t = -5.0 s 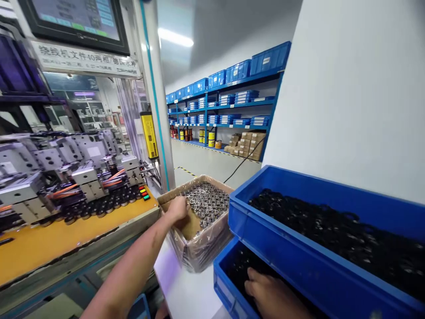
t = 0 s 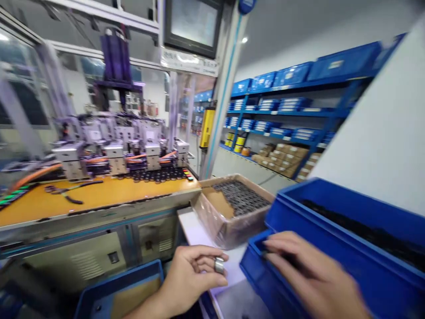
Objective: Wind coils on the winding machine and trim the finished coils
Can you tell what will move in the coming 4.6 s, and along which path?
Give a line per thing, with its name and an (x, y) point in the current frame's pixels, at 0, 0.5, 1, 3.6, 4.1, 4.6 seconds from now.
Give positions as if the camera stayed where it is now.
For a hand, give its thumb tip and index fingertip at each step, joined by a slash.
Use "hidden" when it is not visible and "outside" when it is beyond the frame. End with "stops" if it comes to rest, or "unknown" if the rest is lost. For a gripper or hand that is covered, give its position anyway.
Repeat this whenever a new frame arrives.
silver metal stator core: (219, 265) (239, 276) (243, 284) hidden hidden hidden
black plastic insulator cap: (265, 252) (251, 279) (252, 289) hidden hidden hidden
left hand: (235, 292)/(225, 258) (253, 299)/(246, 267) (255, 312)/(254, 273) (216, 193)/(214, 189) (223, 194)/(220, 189) (229, 216)/(228, 210)
right hand: (272, 256)/(269, 253) (261, 287)/(250, 267) (256, 291)/(252, 279) unknown

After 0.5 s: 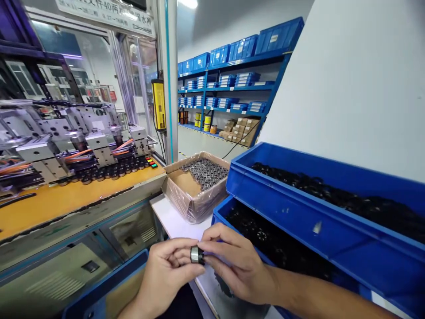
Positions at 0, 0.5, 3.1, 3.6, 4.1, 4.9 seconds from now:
silver metal stator core: hidden hidden hidden hidden (188, 195) (197, 261)
left hand: (207, 270)/(201, 243) (209, 281)/(205, 248) (181, 176)/(178, 172) (189, 175)/(186, 171) (191, 196)/(190, 191) (208, 281)/(202, 250)
right hand: (212, 258)/(197, 247) (208, 263)/(203, 255) unknown

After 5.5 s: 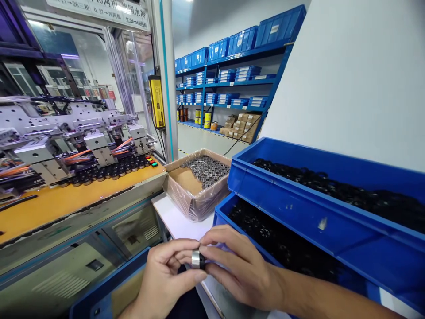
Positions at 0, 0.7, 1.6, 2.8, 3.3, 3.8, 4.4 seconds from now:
silver metal stator core: (195, 260) (197, 263) (196, 267) (175, 260) (179, 253) (176, 256) (194, 261)
black plastic insulator cap: (202, 261) (203, 265) (203, 269) hidden (175, 254) (171, 256) hidden
black plastic insulator cap: hidden hidden hidden hidden hidden (203, 252) (200, 260)
left hand: (208, 277)/(201, 246) (210, 281)/(204, 249) (208, 291)/(203, 254) (184, 273)/(177, 257) (193, 283)/(189, 246) (188, 274)/(182, 245) (205, 278)/(199, 249)
right hand: (210, 260)/(202, 252) (212, 263)/(204, 258) (206, 273)/(201, 260) unknown

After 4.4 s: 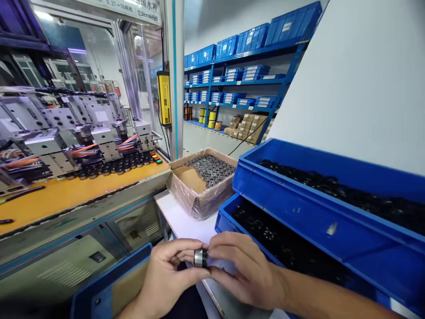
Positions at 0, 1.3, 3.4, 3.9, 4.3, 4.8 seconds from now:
silver metal stator core: hidden hidden hidden hidden (201, 185) (174, 248)
left hand: (209, 276)/(205, 246) (212, 271)/(206, 249) (193, 173)/(191, 169) (193, 170)/(190, 166) (204, 191)/(204, 181) (177, 261)/(177, 243)

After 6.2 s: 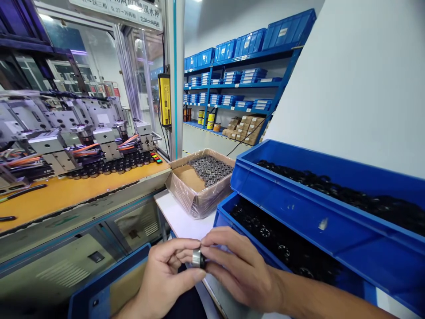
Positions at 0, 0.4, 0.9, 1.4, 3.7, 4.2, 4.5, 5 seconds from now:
silver metal stator core: (197, 258) (198, 259) (197, 261) (195, 260) (186, 248) (179, 243) (170, 244) (181, 249)
black plastic insulator cap: (203, 259) (204, 260) (203, 261) (201, 262) (182, 247) (175, 244) (165, 245) (177, 249)
left hand: (206, 276)/(201, 246) (208, 278)/(203, 247) (207, 278)/(203, 249) (206, 278)/(200, 248) (192, 268)/(183, 243) (192, 263)/(188, 237) (180, 259)/(177, 239) (192, 267)/(188, 241)

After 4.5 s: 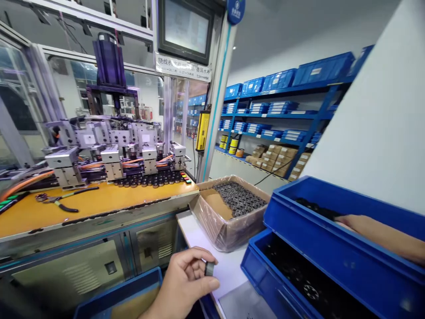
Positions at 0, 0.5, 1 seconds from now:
silver metal stator core: (210, 269) (221, 278) (243, 286)
black plastic insulator cap: (205, 268) (217, 276) (238, 284)
black plastic insulator cap: hidden (262, 278) (253, 290)
left hand: (223, 288)/(216, 264) (234, 302)/(229, 271) (256, 316)/(248, 279)

